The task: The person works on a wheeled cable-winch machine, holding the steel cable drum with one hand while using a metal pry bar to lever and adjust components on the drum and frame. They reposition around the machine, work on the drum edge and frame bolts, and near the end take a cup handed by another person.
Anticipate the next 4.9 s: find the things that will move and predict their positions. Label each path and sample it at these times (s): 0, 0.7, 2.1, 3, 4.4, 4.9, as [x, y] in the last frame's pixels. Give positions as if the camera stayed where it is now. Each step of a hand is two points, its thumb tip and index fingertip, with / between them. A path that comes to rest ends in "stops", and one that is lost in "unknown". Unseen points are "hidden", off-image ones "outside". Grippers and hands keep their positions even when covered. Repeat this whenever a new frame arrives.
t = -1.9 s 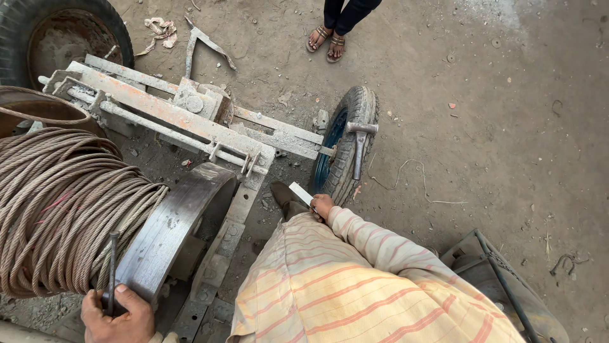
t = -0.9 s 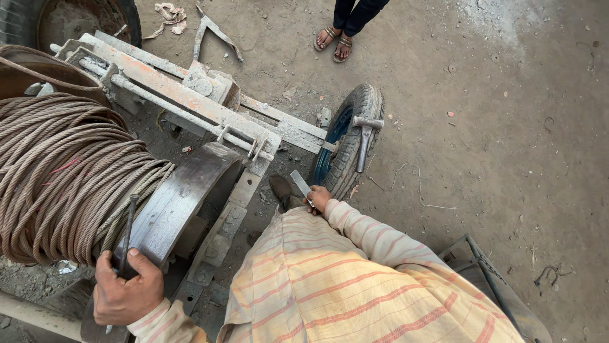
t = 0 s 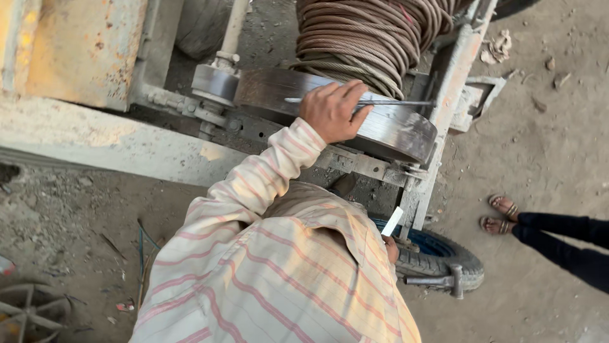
flat steel try square: [392, 222] [393, 214] [383, 235] hidden hidden [473, 157]
long steel punch rod with a flared head: [371, 102] [387, 102] [372, 92] [377, 68] [392, 77] [384, 90]
left hand: [370, 106]/[363, 86] [375, 108]/[367, 87] [353, 96]/[359, 76] [365, 77]/[364, 71] [388, 90]/[386, 70] [372, 127]/[389, 67]
right hand: [375, 235]/[375, 230] [380, 238]/[378, 234] [369, 241]/[370, 239] [436, 289]/[438, 287] [464, 226]/[470, 220] [464, 163]/[462, 158]

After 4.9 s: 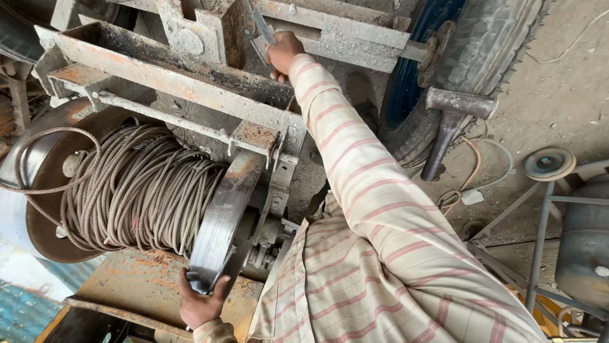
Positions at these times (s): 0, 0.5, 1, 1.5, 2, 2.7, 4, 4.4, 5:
flat steel try square: [264, 27] [275, 36] [334, 105] [351, 118] [361, 166] [384, 194] hidden hidden hidden
long steel punch rod with a flared head: [195, 279] [195, 279] [197, 272] [198, 266] [199, 260] [200, 276] [201, 288] stops
left hand: [224, 276]/[182, 270] [224, 273]/[179, 270] [231, 263]/[185, 259] [217, 252]/[187, 248] [196, 271]/[189, 267] [194, 285]/[186, 282] [193, 294]/[184, 292] stops
right hand: [273, 52]/[270, 42] [280, 51]/[277, 57] [329, 112]/[333, 107] [352, 131]/[355, 122] [369, 176]/[369, 164] [390, 202]/[397, 197] [405, 217]/[398, 200] [453, 231]/[465, 220] [399, 218]/[405, 205]

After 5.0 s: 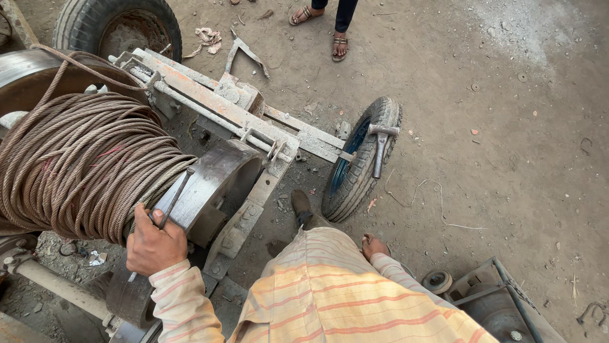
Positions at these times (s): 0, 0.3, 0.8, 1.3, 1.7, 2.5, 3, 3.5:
long steel punch rod with a flared head: [171, 206] [172, 204] [172, 204] [171, 205] [170, 204] [173, 207] [172, 208] [163, 216]
right hand: [361, 236]/[363, 231] [354, 229]/[357, 232] [356, 234]/[359, 234] [351, 234]/[353, 233] [354, 234]/[357, 234] [352, 233]/[355, 237] [352, 228]/[356, 231] [346, 175]/[344, 176]

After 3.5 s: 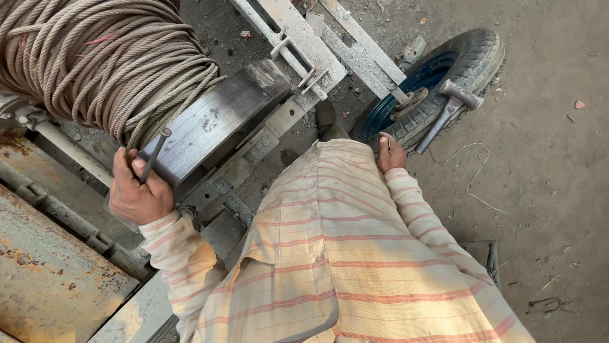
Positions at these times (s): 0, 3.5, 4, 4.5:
flat steel try square: [388, 143] [372, 175] stops
right hand: [382, 135]/[381, 131] [373, 185]/[375, 182] [371, 189]/[373, 185] [372, 190]/[374, 184]

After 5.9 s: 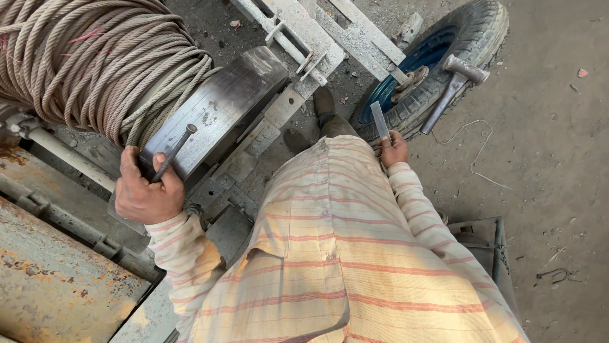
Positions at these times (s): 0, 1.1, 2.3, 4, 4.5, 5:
flat steel try square: [380, 122] [346, 37] [364, 82] [370, 75] [374, 94] [377, 117]
long steel punch rod with a flared head: [170, 157] [138, 156] [160, 142] hidden hidden [172, 112]
left hand: [157, 154]/[131, 148] [141, 153]/[119, 153] [147, 135]/[121, 129] unknown
right hand: [384, 134]/[381, 130] [359, 54]/[362, 54] [376, 72]/[375, 75] [375, 96]/[368, 92] [376, 114]/[371, 109] [379, 130]/[377, 125]

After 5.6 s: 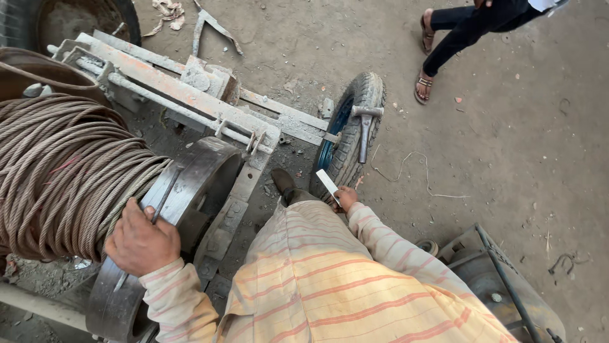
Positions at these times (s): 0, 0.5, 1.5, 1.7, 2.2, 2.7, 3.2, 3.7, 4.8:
flat steel try square: [328, 184] [333, 188] [326, 182] [317, 166] [271, 133] [259, 122] [235, 115] [242, 113] [235, 116]
long steel punch rod with a flared head: [159, 209] [159, 213] [164, 210] [166, 210] [165, 212] [172, 217] [178, 213] [178, 191] [231, 111]
left hand: [145, 214]/[135, 206] [150, 208]/[135, 201] [143, 222]/[133, 205] [143, 218]/[132, 205] [144, 209]/[133, 202] [143, 214]/[135, 212] [146, 211]/[138, 212] [146, 192]/[128, 188] [183, 194]/[165, 199]
right hand: [334, 190]/[331, 188] [339, 200]/[335, 194] [333, 189]/[331, 190] [326, 170]/[325, 174] [279, 129]/[282, 130] [263, 117]/[267, 119] [244, 116]/[244, 117] [255, 112]/[259, 116] [239, 117]/[239, 114]

